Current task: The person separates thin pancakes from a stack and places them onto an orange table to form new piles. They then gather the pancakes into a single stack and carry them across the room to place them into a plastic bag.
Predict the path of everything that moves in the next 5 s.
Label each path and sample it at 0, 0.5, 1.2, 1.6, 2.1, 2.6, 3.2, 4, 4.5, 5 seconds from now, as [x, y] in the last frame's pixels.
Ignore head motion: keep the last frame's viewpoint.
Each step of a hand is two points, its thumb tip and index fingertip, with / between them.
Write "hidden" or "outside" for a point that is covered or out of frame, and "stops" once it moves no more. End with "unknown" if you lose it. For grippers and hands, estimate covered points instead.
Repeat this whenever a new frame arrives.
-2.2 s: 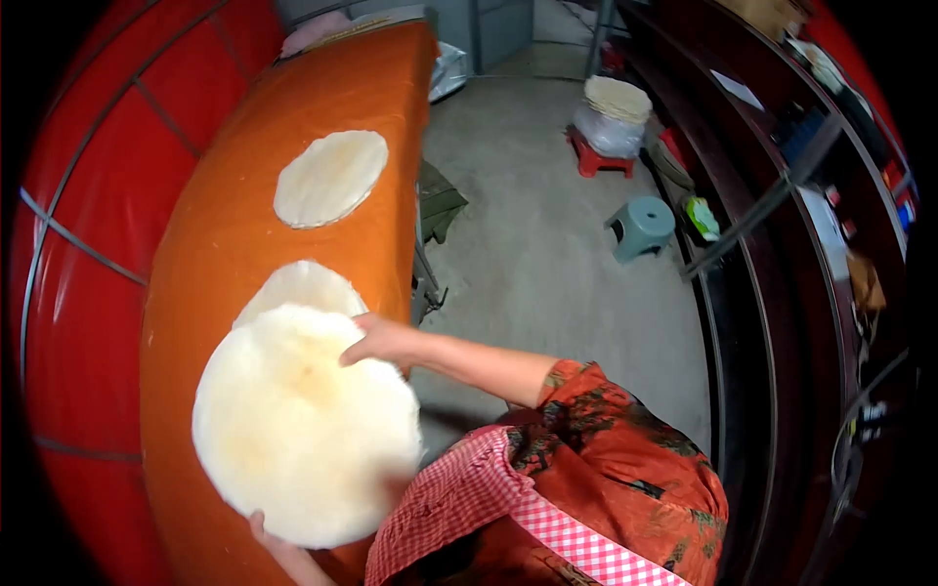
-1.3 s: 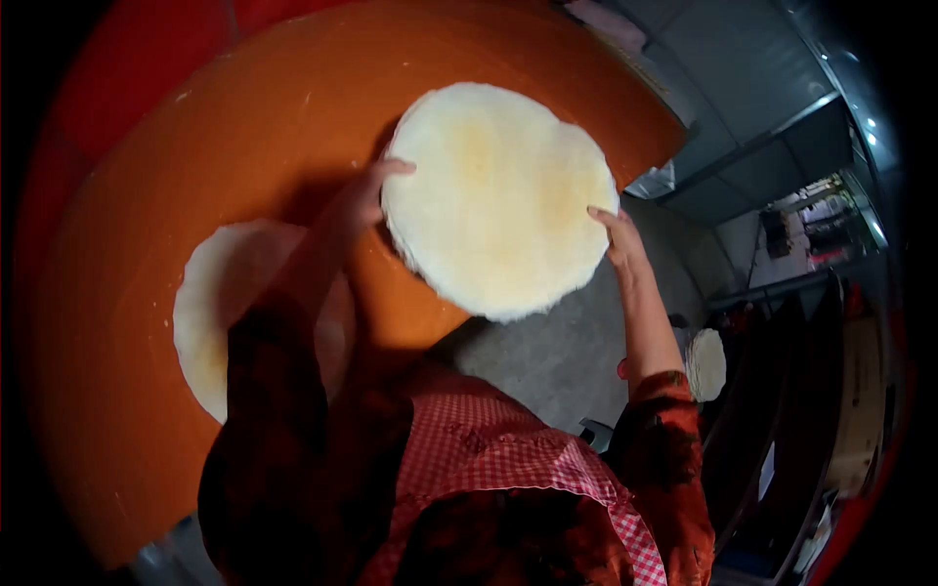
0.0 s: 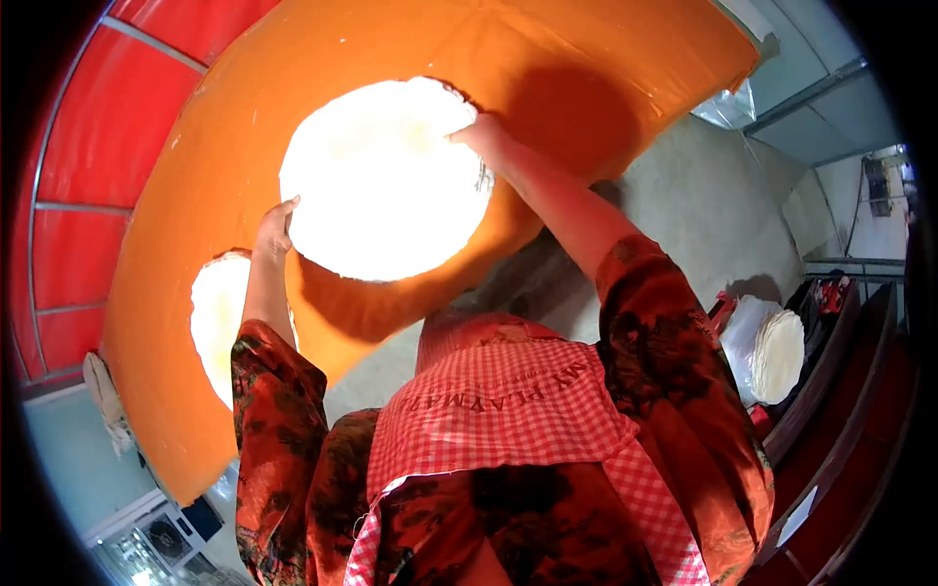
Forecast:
stack of thin round pancakes: [385, 179] [385, 179] [381, 183] [375, 186] [389, 181] [625, 188] [785, 219] [832, 220] [830, 285] [828, 286]
left hand: [299, 197]/[304, 197] [303, 197]/[304, 202] [304, 200]/[307, 202] [294, 203]/[308, 199] [310, 193]/[323, 183] [517, 142]/[519, 135] [764, 155]/[764, 164] [840, 169]/[838, 174] [856, 226]/[851, 234] [856, 252]/[854, 261]
right hand: [443, 134]/[445, 123] [456, 141]/[467, 132] [458, 153]/[476, 139] [451, 148]/[449, 145] [469, 155]/[467, 138] [690, 216]/[687, 191] [823, 267]/[819, 259] [847, 269]/[845, 267] [841, 318]/[835, 324] [827, 316]/[820, 320]

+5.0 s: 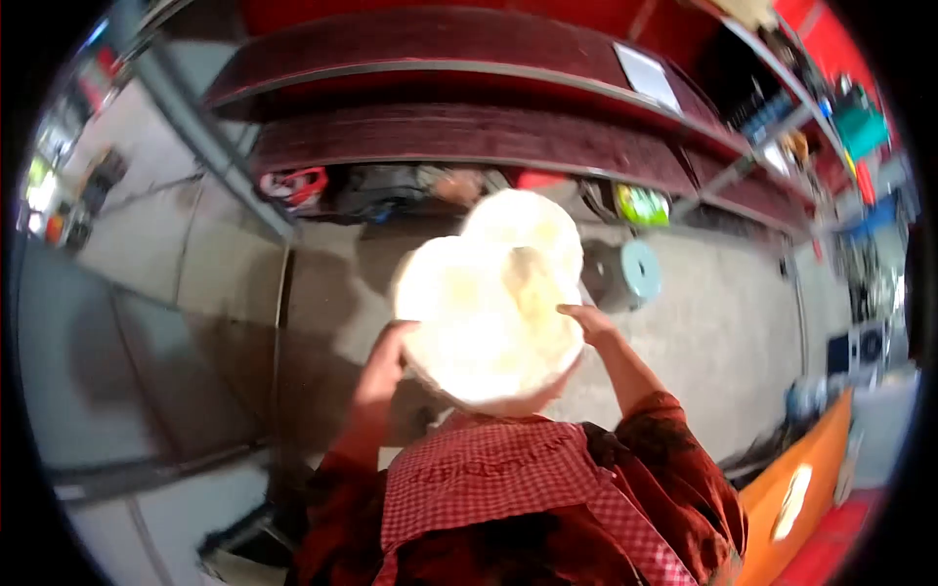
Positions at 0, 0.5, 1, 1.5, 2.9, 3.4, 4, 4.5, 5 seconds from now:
stack of thin round pancakes: [488, 322] [522, 283] [534, 257] [525, 257] [516, 253] [524, 250] stops
left hand: [415, 343]/[421, 324] [477, 273]/[479, 276] [492, 234]/[493, 233] [475, 230]/[473, 230] [502, 286]/[500, 273] [496, 282]/[496, 275] [498, 304]/[502, 291] [557, 361]/[557, 352] [673, 369]/[671, 365]
right hand: [562, 309]/[552, 301] [593, 273]/[582, 265] [594, 258]/[590, 252] [575, 264]/[574, 262] [479, 192]/[478, 191] [475, 184]/[474, 183] [574, 326]/[573, 324] [636, 495]/[636, 495] [754, 486]/[751, 483]

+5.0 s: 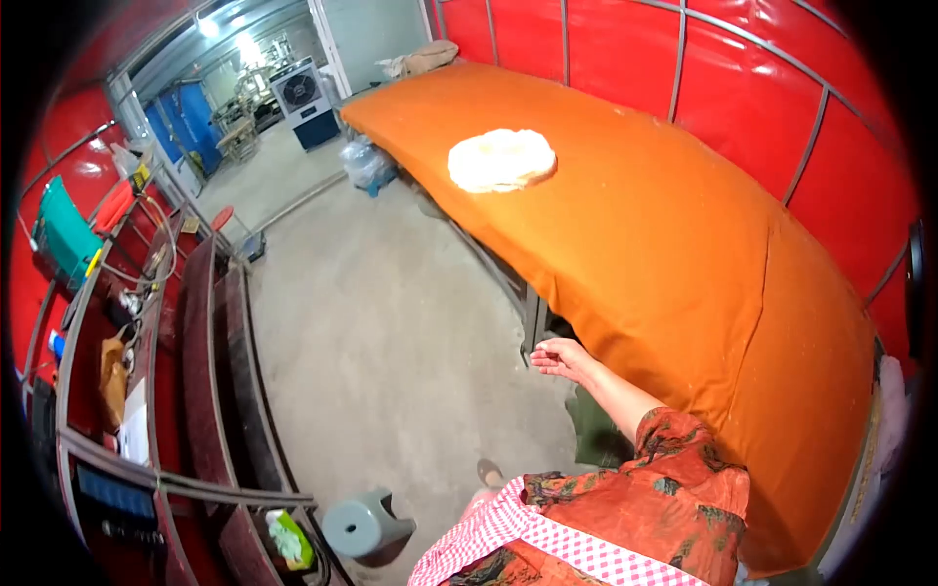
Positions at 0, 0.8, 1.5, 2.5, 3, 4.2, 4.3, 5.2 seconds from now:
stack of thin round pancakes: [501, 160] [501, 160] [497, 157] [501, 167] [500, 165] [544, 474] [548, 524] outside
left hand: [448, 535]/[445, 535] [359, 338]/[358, 339] [411, 155]/[414, 159] [473, 134]/[478, 144] [493, 137]/[501, 150] [573, 389]/[585, 411] [597, 452]/[592, 469] outside
right hand: [543, 344]/[538, 347] [501, 180]/[499, 188] [505, 159]/[504, 169] [514, 160]/[517, 170] [509, 162]/[522, 164] [472, 523]/[495, 544] [469, 564]/[492, 583] outside

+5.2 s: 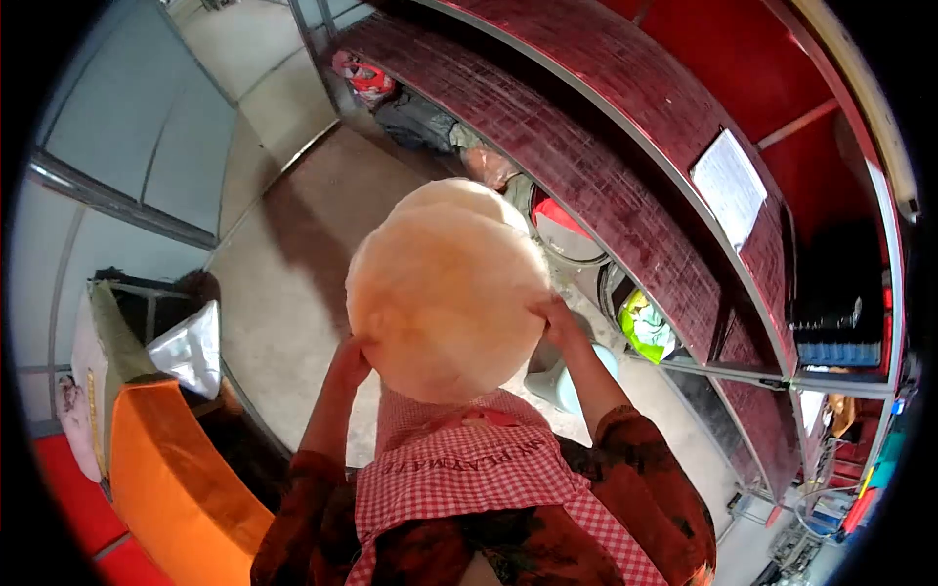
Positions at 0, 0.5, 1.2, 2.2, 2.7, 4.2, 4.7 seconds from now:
stack of thin round pancakes: [447, 303] [449, 247] [446, 246] [448, 247] [456, 252] stops
left hand: [373, 337]/[378, 313] [395, 266]/[399, 255] [377, 257]/[382, 260] [380, 250]/[387, 253] [393, 262]/[385, 269] [330, 308]/[319, 309] [194, 429]/[177, 430]
right hand: [527, 306]/[523, 289] [520, 272]/[521, 262] [522, 248]/[519, 255] [536, 251]/[525, 258] [531, 250]/[543, 260] [502, 303]/[521, 292] [438, 325]/[449, 316]

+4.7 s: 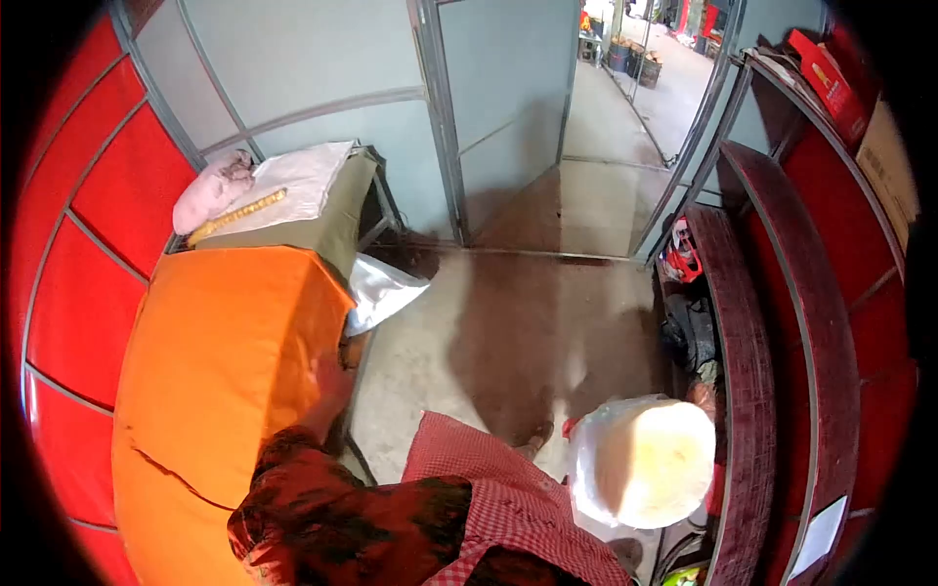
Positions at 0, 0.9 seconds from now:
left hand: [353, 371]/[333, 351] [320, 270]/[319, 251]
right hand: [610, 499]/[618, 498] [522, 556]/[523, 552]

